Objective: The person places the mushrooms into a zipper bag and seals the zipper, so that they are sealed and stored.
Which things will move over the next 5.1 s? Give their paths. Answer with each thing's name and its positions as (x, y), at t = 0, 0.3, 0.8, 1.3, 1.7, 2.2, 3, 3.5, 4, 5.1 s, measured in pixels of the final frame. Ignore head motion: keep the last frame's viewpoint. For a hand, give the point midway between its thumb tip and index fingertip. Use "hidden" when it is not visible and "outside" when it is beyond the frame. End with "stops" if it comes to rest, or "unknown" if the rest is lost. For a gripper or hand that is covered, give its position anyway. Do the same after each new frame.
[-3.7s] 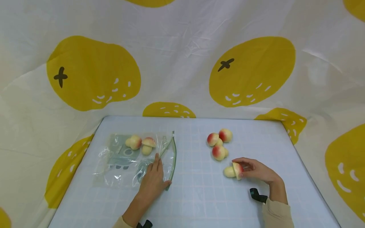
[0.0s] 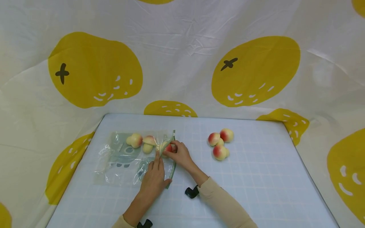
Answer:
red-capped toy mushroom: (165, 149) (162, 148) (152, 146) (144, 146) stops
right hand: (164, 149) (165, 148) (163, 148) (156, 148) (161, 148) (174, 147) (198, 139) (220, 130) (232, 126) (230, 133)

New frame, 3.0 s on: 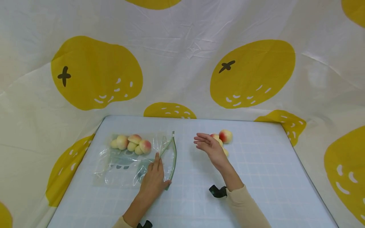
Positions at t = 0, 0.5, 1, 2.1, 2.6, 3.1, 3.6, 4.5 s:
red-capped toy mushroom: (226, 136) (226, 136) (226, 136) (226, 136) (229, 133) (224, 133) (212, 135) (188, 143)
right hand: (197, 139) (219, 131) (230, 127) (229, 134) (233, 131) (228, 131) (215, 132) (189, 141)

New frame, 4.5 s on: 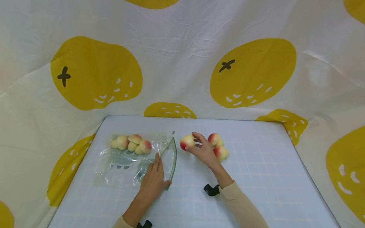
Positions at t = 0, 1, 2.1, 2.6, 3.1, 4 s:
red-capped toy mushroom: (188, 142) (176, 151) (167, 150) (161, 148) (152, 147) (145, 148)
right hand: (189, 141) (175, 150) (167, 149) (168, 150) (162, 151) (163, 151)

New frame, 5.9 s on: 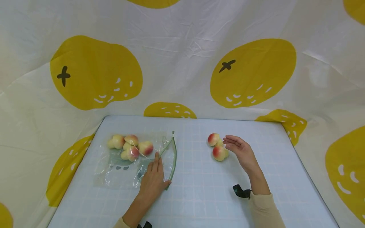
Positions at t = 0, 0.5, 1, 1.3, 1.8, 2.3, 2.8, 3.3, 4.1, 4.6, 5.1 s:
red-capped toy mushroom: (220, 153) (220, 153) (220, 153) (220, 153) (219, 154) (216, 155) (209, 153) (196, 151) (174, 151) (168, 150) (162, 146)
right hand: (227, 142) (230, 146) (226, 152) (225, 153) (223, 155) (221, 156) (213, 155) (200, 154) (177, 153) (170, 150) (166, 149)

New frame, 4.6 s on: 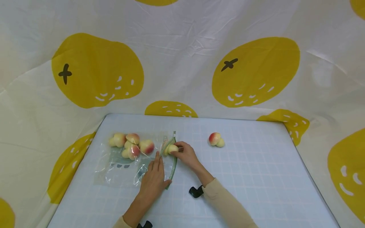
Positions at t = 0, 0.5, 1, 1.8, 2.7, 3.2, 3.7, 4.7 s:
red-capped toy mushroom: (169, 149) (163, 145) (161, 142) stops
right hand: (171, 149) (167, 148) (167, 148) (176, 148) (188, 147) (202, 141) (222, 132) (222, 139)

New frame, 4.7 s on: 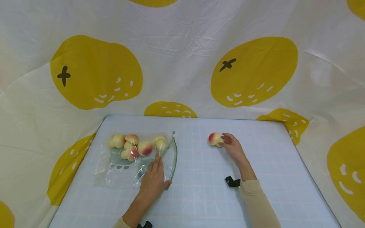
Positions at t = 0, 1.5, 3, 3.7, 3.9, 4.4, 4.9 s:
red-capped toy mushroom: (216, 139) (208, 140) (175, 151) (168, 149) (167, 148) (162, 147) (154, 151)
right hand: (221, 139) (211, 142) (177, 152) (169, 150) (169, 149) (169, 147) (164, 149)

